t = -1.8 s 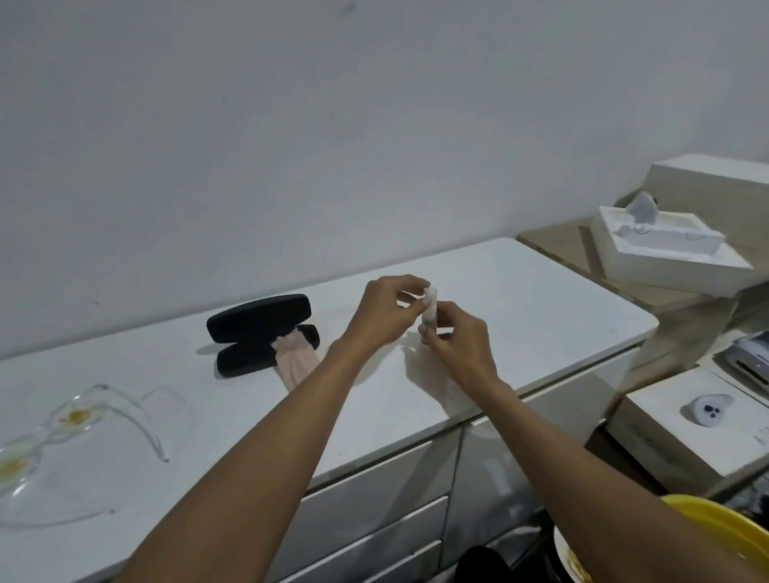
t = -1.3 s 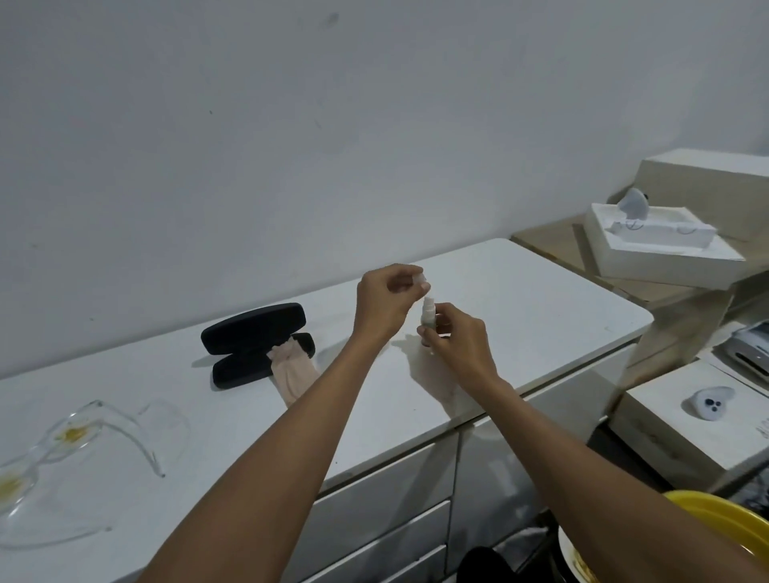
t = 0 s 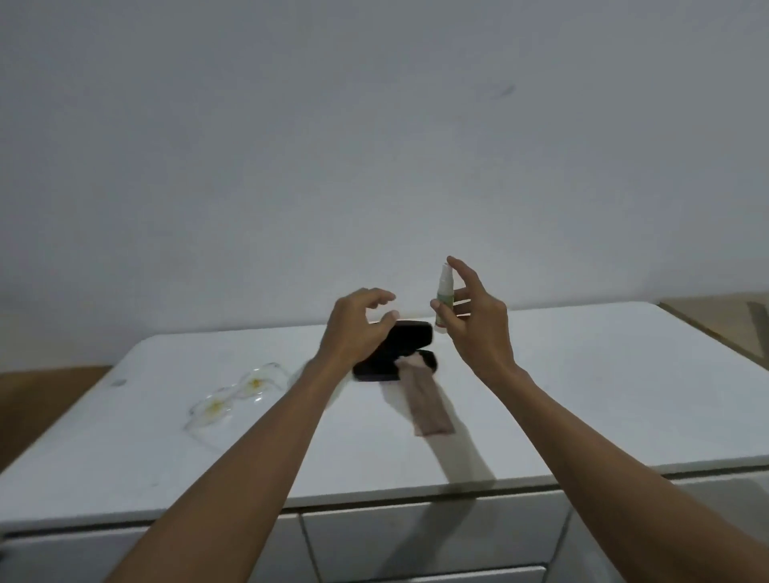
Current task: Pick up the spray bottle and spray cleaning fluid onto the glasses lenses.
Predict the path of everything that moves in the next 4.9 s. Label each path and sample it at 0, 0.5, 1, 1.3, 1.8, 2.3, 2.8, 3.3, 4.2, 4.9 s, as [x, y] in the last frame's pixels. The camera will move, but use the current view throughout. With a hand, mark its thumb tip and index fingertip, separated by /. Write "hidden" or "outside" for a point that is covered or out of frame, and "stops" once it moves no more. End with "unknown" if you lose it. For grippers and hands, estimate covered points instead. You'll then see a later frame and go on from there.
small spray bottle with green label: [445, 295] [309, 335] [310, 340] [327, 337] [317, 355] [290, 347] [276, 333] [276, 335] [233, 352] [236, 356]
clear-framed glasses: [236, 394] [236, 394] [239, 392] [234, 382] [234, 334] [233, 326] [238, 327] [241, 329] stops
left hand: [393, 316]/[393, 301] [158, 418]/[196, 379] [200, 421]/[202, 404] [191, 398]/[189, 386] [180, 357]/[179, 346] [181, 343]/[177, 334] [187, 338]/[183, 331] [184, 345]/[183, 334] [190, 342]/[187, 335] [183, 346]/[179, 339]
right hand: [435, 301]/[450, 259] [300, 338]/[300, 297] [299, 344]/[300, 303] [316, 341]/[321, 301] [316, 358]/[301, 329] [279, 346]/[269, 318] [268, 334]/[260, 301] [272, 334]/[263, 301] [229, 353]/[214, 317] [230, 355]/[223, 327]

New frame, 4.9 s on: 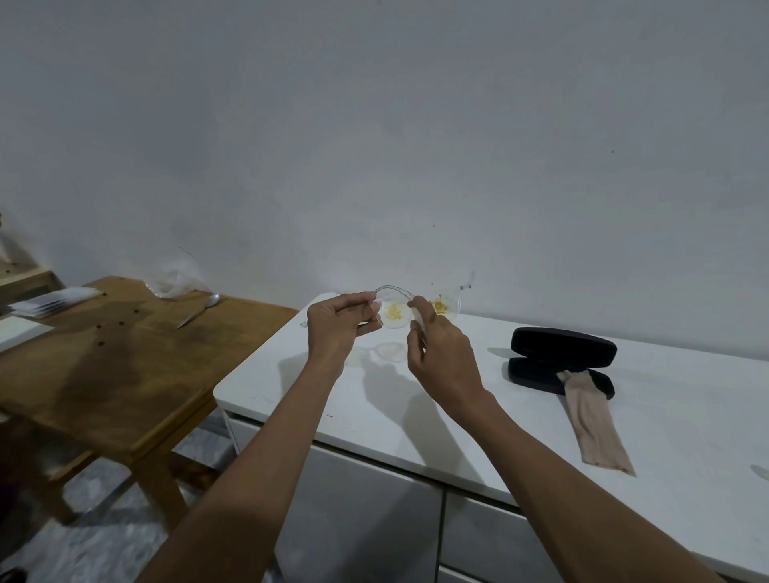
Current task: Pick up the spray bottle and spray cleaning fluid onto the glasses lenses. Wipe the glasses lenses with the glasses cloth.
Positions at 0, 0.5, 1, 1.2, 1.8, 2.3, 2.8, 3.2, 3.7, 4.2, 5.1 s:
small spray bottle with green label: [419, 327] [479, 328] [486, 318] [478, 315] [482, 314] [466, 312] [452, 319] [439, 320] [429, 319] [542, 309] outside
clear-framed glasses: [419, 307] [409, 296] [417, 289] [420, 284] [427, 284] [429, 285] [430, 284] [434, 285] [435, 290] [456, 289] [612, 349]
left hand: [378, 307]/[373, 300] [370, 299]/[367, 292] [376, 291]/[372, 283] [378, 287]/[375, 279] [386, 288]/[382, 279] [388, 288]/[385, 278] [389, 286]/[386, 278] [393, 288]/[390, 280] [392, 292]/[390, 285] [416, 294]/[414, 286] [562, 341]/[562, 335]
right hand: [416, 324]/[413, 298] [468, 322]/[473, 292] [472, 320]/[478, 281] [468, 321]/[473, 279] [472, 315]/[469, 284] [455, 313]/[456, 277] [443, 316]/[440, 291] [430, 321]/[426, 287] [420, 324]/[424, 294] [531, 302]/[543, 283] outside

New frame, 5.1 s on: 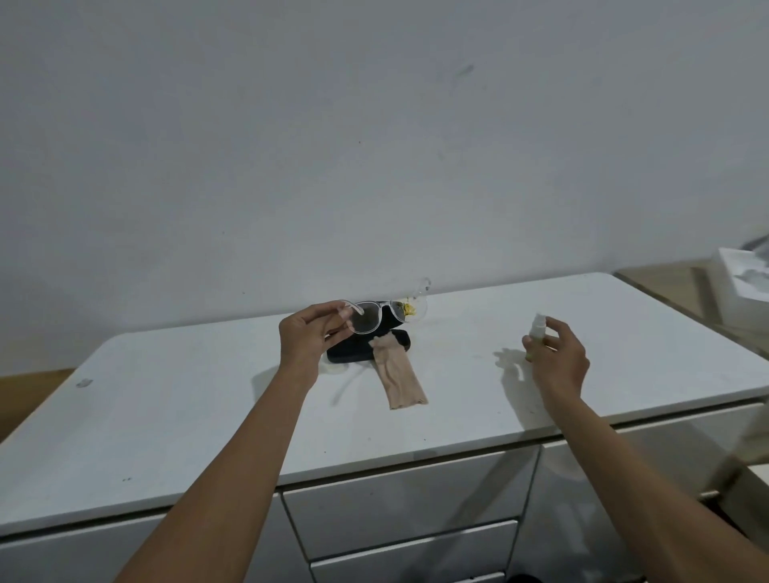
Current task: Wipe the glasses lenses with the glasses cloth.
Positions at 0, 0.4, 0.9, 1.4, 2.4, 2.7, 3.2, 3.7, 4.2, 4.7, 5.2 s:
clear-framed glasses: [386, 310] [375, 309] [325, 322] [314, 328] [320, 311] [326, 312] [313, 304] [300, 317] [298, 295] [274, 315] [286, 309]
beige glasses cloth: [399, 373] [399, 373] [398, 375] [387, 361] [337, 313] [342, 317] [327, 314] [325, 326] [309, 292] [299, 335] [306, 309]
left hand: [348, 316]/[346, 310] [339, 315]/[337, 310] [285, 332]/[284, 327] [276, 340]/[273, 336] [285, 323]/[279, 319] [286, 324]/[281, 319] [273, 317]/[269, 311] [254, 330]/[251, 322] [255, 312]/[252, 301] [226, 325]/[219, 317] [236, 324]/[232, 317]
right hand: [526, 339]/[536, 321] [518, 302]/[538, 275] [395, 364]/[380, 361] [389, 377]/[387, 385] [350, 291]/[349, 281] [349, 294]/[350, 284] [329, 294]/[333, 288] [329, 308]/[329, 305] [312, 276]/[317, 272] [293, 320]/[294, 317] [319, 286]/[321, 290]

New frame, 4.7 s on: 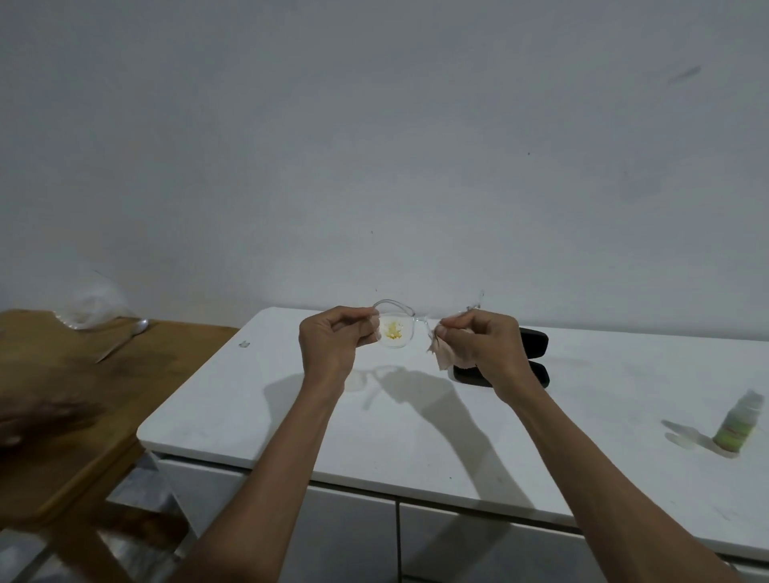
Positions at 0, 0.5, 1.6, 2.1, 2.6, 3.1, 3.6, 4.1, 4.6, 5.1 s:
clear-framed glasses: [422, 323] [435, 320] [422, 323] [426, 323] [429, 320] [407, 307] [420, 297] [433, 292] [418, 283] [413, 304]
beige glasses cloth: [447, 350] [459, 325] [442, 347] [454, 335] [445, 330] [445, 334] [393, 331] [401, 320] [386, 319] [392, 339]
left hand: [377, 324]/[372, 315] [387, 325]/[384, 317] [376, 326]/[374, 319] [377, 330]/[376, 325] [385, 327]/[381, 320] [362, 324]/[360, 317] [379, 318]/[376, 308] [391, 319]/[391, 311] [377, 310]/[375, 301] [369, 323]/[366, 317]
right hand: [439, 332]/[442, 329] [472, 303]/[476, 307] [440, 329]/[446, 330] [458, 316]/[459, 315] [441, 309]/[446, 311] [455, 317]/[458, 316] [406, 312]/[410, 309] [406, 304]/[411, 300] [385, 300]/[385, 297] [399, 322]/[395, 326]

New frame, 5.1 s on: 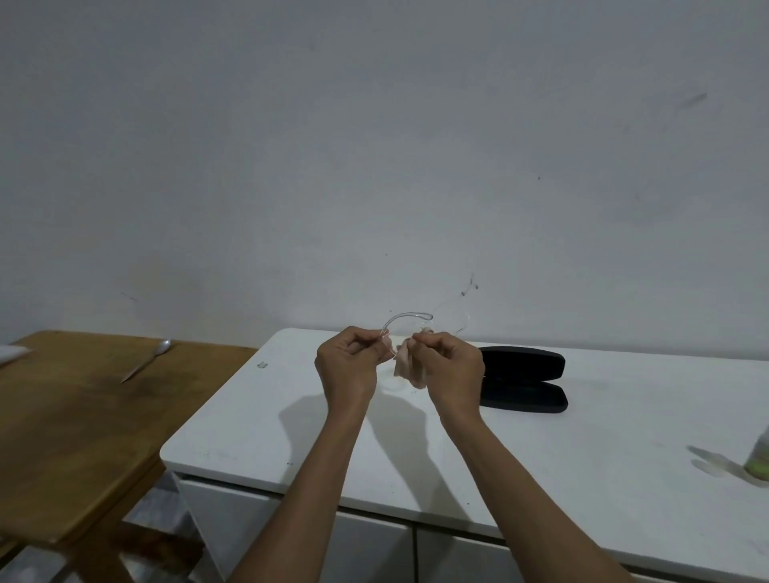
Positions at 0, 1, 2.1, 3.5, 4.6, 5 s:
clear-framed glasses: [429, 327] [432, 313] [434, 298] [404, 316] [344, 387] [349, 387]
beige glasses cloth: [408, 362] [405, 348] [408, 330] [419, 356] [451, 379] [457, 369]
left hand: [386, 346]/[382, 340] [389, 336]/[387, 331] [396, 328]/[394, 327] [359, 329]/[358, 331] [307, 408]/[315, 399] [319, 405]/[326, 373]
right hand: [415, 345]/[412, 349] [405, 334]/[398, 330] [409, 317]/[407, 307] [425, 344]/[421, 336] [456, 377]/[445, 368] [460, 358]/[455, 350]

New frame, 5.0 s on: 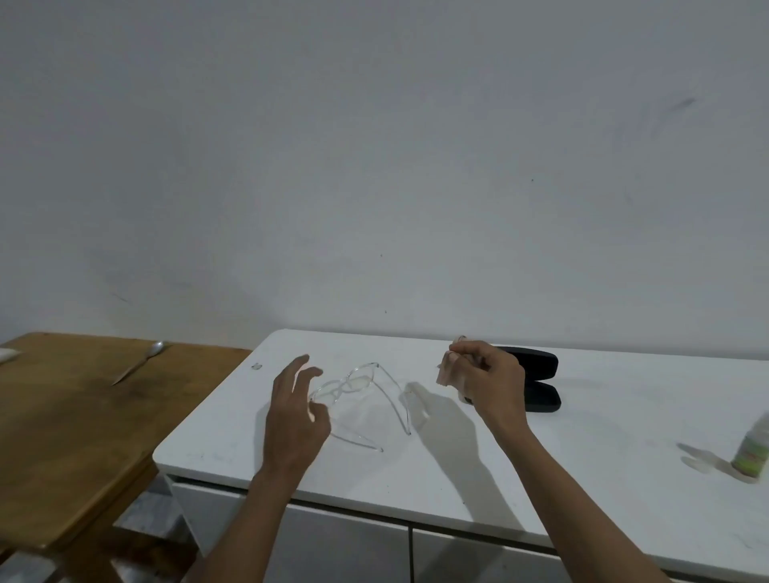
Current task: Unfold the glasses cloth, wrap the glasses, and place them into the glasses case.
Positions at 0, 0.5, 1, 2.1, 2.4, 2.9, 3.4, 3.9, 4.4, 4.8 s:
beige glasses cloth: [452, 369] [524, 348] [542, 365] [536, 364] [527, 381] [520, 385] [522, 457] [523, 475] [514, 474] [516, 469]
left hand: [313, 405]/[321, 373] [517, 351]/[516, 352] [521, 321]/[522, 325] [509, 338]/[515, 329] [487, 342]/[491, 339] [477, 364]/[486, 359] [481, 493]/[490, 488] [487, 429]/[481, 438] [486, 418]/[488, 413] [470, 406]/[472, 411]
right hand: [455, 358]/[449, 350] [525, 326]/[517, 319] [560, 340]/[563, 342] [575, 330]/[574, 330] [579, 337]/[574, 336] [573, 365]/[568, 365] [597, 500]/[580, 496] [571, 442]/[569, 448] [558, 425]/[544, 423] [571, 424]/[549, 420]

